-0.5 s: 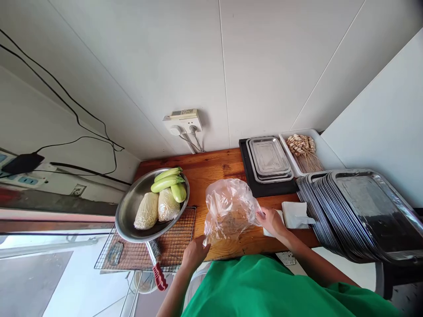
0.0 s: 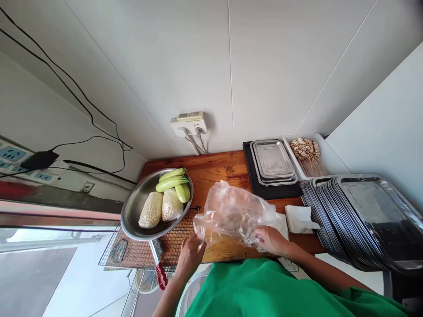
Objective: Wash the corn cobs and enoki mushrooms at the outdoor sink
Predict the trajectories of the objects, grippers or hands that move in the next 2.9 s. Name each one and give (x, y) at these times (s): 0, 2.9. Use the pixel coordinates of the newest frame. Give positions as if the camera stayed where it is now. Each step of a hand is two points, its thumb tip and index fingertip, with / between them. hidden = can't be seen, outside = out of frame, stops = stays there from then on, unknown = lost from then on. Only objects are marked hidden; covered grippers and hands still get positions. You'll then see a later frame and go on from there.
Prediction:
clear plastic bag: (233, 216) (205, 257)
left hand: (203, 241)/(206, 242) (200, 260)/(193, 251)
right hand: (259, 239)/(255, 242) (181, 289)/(178, 255)

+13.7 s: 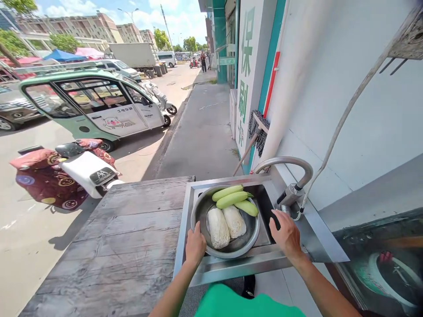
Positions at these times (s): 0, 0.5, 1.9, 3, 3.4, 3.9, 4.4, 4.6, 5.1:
long green zucchini with stem: (232, 199) (232, 200) (249, 206) (188, 223) (166, 229) (173, 232) (176, 229) stops
plump green zucchini: (247, 207) (246, 208) hidden (246, 206) (246, 206) (239, 201) (240, 197) (248, 196) (249, 185)
left hand: (199, 233)/(198, 223) (202, 230)/(195, 218) (250, 183)/(249, 186) unknown
right hand: (266, 220)/(266, 211) (272, 220)/(268, 223) (239, 204)/(241, 202) (233, 198)/(230, 190) (235, 204)/(235, 199) (241, 202)/(240, 206) (236, 212)/(240, 206) (254, 202)/(245, 207) (243, 199)/(242, 201)

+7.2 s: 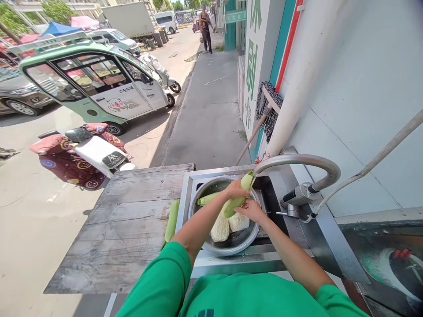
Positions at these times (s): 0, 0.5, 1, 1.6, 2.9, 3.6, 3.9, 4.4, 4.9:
pale green zucchini: (239, 194) (221, 188) (209, 197) stops
wide enoki mushroom bunch: (239, 220) (237, 214) (234, 211) (236, 215) (228, 226) (225, 220) (235, 219) (231, 221) (228, 219)
clear enoki wrapper: (239, 220) (237, 214) (234, 211) (236, 215) (236, 211) (227, 218) (237, 213) (233, 209) (230, 214)
left hand: (249, 194)/(246, 187) (225, 196)/(225, 187) (232, 201)/(234, 200) (239, 211)/(235, 203) (223, 231)/(234, 213) (224, 207)/(242, 220) (227, 204)/(238, 213) (234, 220)/(231, 198) (234, 218)/(229, 196)
right hand: (235, 208)/(238, 207) (230, 211)/(235, 203) (238, 210)/(238, 199) (246, 202)/(243, 202) (247, 187)/(249, 189) (232, 194)/(236, 203) (242, 186)/(247, 195) (238, 196)/(240, 190) (235, 194)/(239, 197)

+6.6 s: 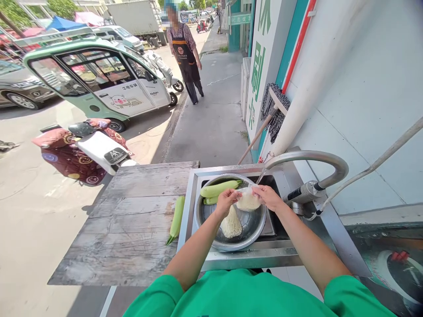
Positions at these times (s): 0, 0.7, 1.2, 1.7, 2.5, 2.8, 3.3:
wide enoki mushroom bunch: (248, 200) (242, 205) (257, 201) (256, 201) (237, 188) (255, 192) (255, 185)
clear enoki wrapper: (247, 196) (240, 203) (226, 199) (255, 210) (276, 219) (276, 217) hidden
left hand: (241, 191)/(237, 195) (238, 183)/(230, 184) (206, 180)/(206, 182) (250, 181)/(249, 190) (220, 174)/(237, 176) (246, 174)/(258, 182) (254, 173)/(255, 171)
right hand: (252, 186)/(254, 194) (249, 198)/(240, 196) (271, 190)/(244, 193) (256, 189)/(248, 193) (282, 205)/(284, 212) (276, 213)/(274, 213) (275, 206)/(273, 208)

